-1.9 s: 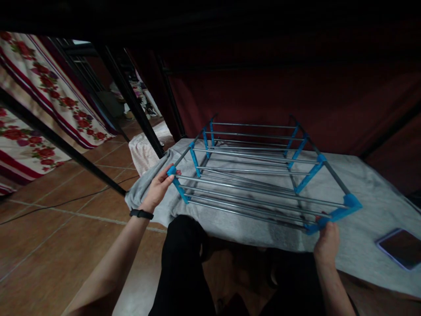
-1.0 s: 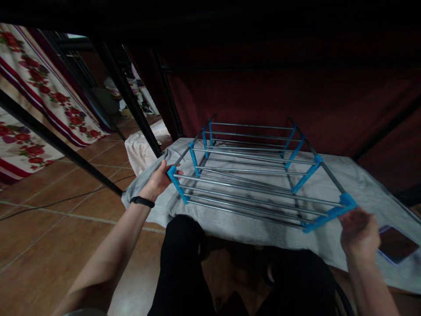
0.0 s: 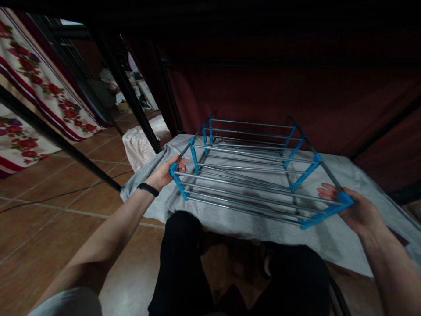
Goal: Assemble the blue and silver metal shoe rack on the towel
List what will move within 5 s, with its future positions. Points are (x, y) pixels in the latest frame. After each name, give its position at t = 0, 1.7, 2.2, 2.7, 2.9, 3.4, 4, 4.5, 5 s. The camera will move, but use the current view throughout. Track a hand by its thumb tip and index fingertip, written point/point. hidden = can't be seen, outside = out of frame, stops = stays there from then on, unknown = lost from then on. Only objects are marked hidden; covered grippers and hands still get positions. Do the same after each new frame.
blue and silver metal shoe rack: (249, 172) (239, 166) (241, 165) (241, 163) (239, 164) (242, 160) stops
left hand: (178, 154)/(186, 162) (187, 183)/(190, 184) (185, 185)/(186, 184) (195, 167)/(193, 162) (198, 168)/(199, 163) (197, 165)/(199, 161) (196, 165)/(198, 161) (194, 161)/(195, 157) (194, 160)/(195, 156)
right hand: (342, 191)/(326, 187) (309, 207)/(304, 211) (306, 217)/(303, 209) (338, 170)/(336, 164) (289, 169)/(287, 162) (223, 170)/(216, 165) (217, 168)/(214, 166) (196, 165)/(196, 160) (195, 164)/(194, 157)

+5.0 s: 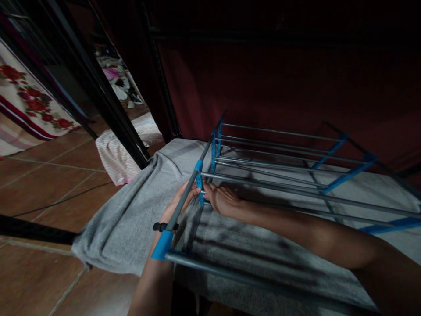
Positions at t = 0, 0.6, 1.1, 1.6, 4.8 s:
right hand: (203, 197)/(200, 183) (204, 192)/(201, 186) (204, 192)/(203, 190) (203, 192)/(203, 193) (378, 242)/(365, 229)

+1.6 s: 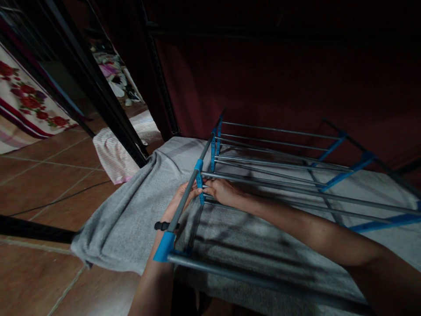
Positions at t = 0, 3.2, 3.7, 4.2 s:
blue and silver metal shoe rack: (272, 186) (265, 181) (260, 180) (261, 180)
silver metal rod: (276, 200) hidden hidden (261, 197)
right hand: (203, 191)/(202, 191) (374, 239)/(363, 226) (358, 230)/(352, 226) (353, 225)/(345, 219)

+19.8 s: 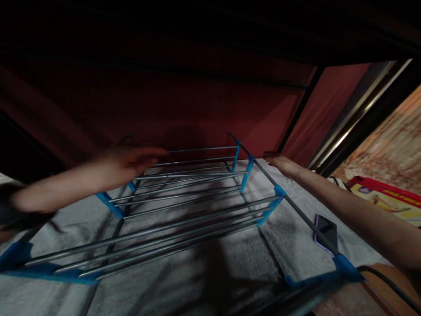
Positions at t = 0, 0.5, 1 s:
right hand: (262, 159)/(260, 156) (248, 161)/(247, 160) (247, 160)/(244, 160)

